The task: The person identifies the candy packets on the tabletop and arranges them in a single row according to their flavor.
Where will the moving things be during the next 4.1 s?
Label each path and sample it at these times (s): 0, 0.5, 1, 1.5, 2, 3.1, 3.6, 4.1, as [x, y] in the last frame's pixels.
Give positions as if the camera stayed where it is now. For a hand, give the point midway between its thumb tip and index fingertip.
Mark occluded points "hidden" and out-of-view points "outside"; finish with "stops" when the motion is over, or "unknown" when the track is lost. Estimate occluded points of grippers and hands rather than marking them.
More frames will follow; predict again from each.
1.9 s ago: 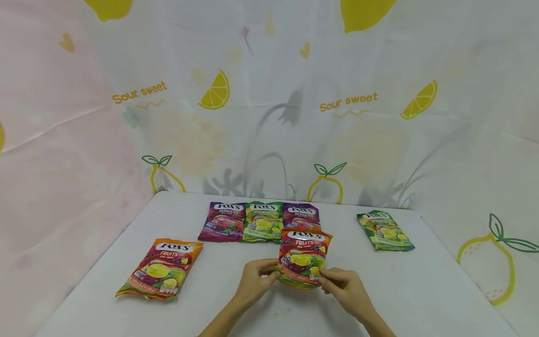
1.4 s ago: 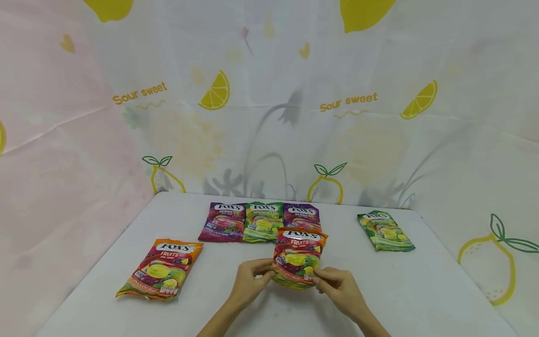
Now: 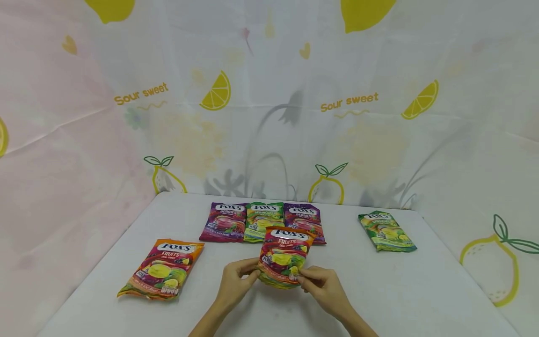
orange Fox's Fruits candy packet: [283, 256] [276, 256] [269, 254] [261, 253] [253, 255] [236, 260] [229, 264] [225, 265]
left hand: [256, 266] [247, 265] [240, 264] [232, 263] [224, 266] [206, 271] [200, 274] [195, 274]
right hand: [293, 276] [284, 275] [275, 274] [267, 273] [259, 276] [242, 279] [236, 280] [232, 280]

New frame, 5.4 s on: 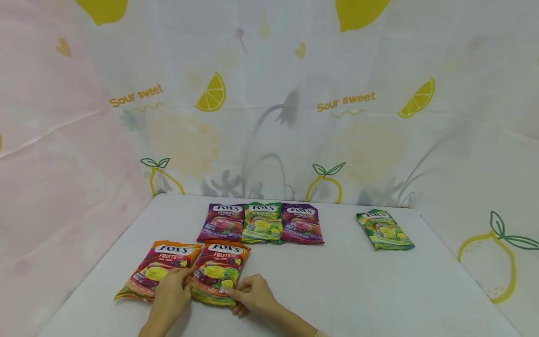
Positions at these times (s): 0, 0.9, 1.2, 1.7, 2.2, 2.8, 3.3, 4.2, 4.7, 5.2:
left hand: [186, 279] [186, 286] [187, 288] [192, 285] [220, 276] [243, 268] [259, 258] [273, 244] [275, 236] [281, 234]
right hand: [223, 298] [227, 302] [228, 304] [229, 301] [234, 294] [254, 274] [270, 265] [293, 248] [303, 238] [307, 232]

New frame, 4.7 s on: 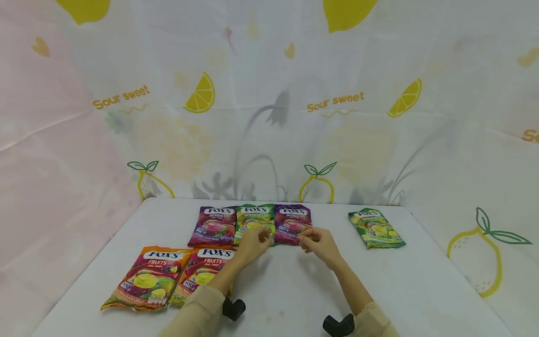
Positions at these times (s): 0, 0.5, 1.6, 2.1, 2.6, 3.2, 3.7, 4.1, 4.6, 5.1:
right hand: [296, 239] [300, 233] [307, 234] [309, 237] [308, 238] [308, 238] [309, 239] stops

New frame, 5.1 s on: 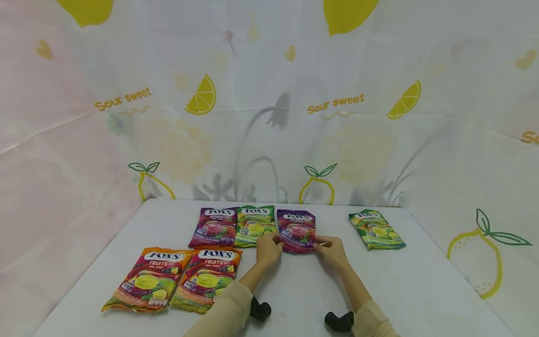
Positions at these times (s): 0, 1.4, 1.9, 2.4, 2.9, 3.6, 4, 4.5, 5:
purple Fox's Berries candy packet: [296, 231] [298, 233] [298, 235] [298, 236] [297, 238] [295, 241] [294, 242] stops
left hand: [278, 241] [279, 242] [278, 244] [278, 246] [277, 248] [274, 251] [273, 252] stops
right hand: [311, 243] [311, 244] [310, 245] [312, 247] [311, 249] [308, 251] [306, 253] stops

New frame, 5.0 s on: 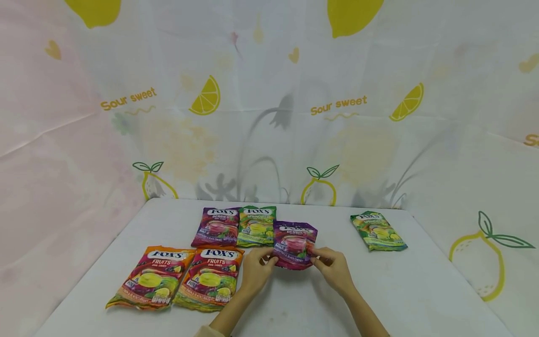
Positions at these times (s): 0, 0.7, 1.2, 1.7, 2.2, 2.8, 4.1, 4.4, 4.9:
purple Fox's Berries candy packet: [294, 245] [294, 248] [293, 248] [293, 250] [290, 252] [285, 256] [271, 260] stops
left hand: [272, 254] [272, 258] [271, 258] [270, 260] [267, 262] [262, 267] [247, 270] stops
right hand: [306, 256] [306, 259] [305, 260] [305, 262] [304, 265] [298, 270] [283, 272] [280, 272] [278, 272]

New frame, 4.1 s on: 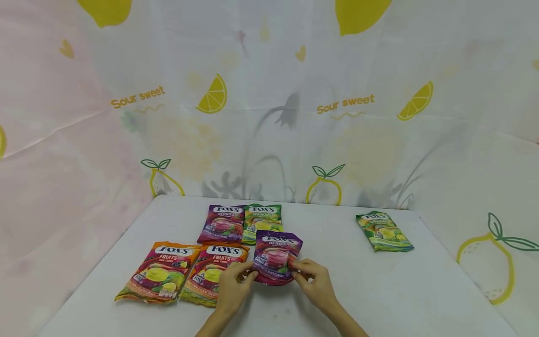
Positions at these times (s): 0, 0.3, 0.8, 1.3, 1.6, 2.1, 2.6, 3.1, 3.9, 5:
purple Fox's Berries candy packet: [275, 257] [274, 259] [273, 259] [272, 262] [272, 263] [271, 266] stops
left hand: [252, 268] [250, 268] [249, 269] [248, 272] [248, 274] [248, 281] [244, 285] [244, 288] [244, 283] [232, 265]
right hand: [287, 270] [285, 270] [283, 270] [282, 272] [281, 274] [285, 280] [283, 288] [286, 293] [288, 288] [266, 264]

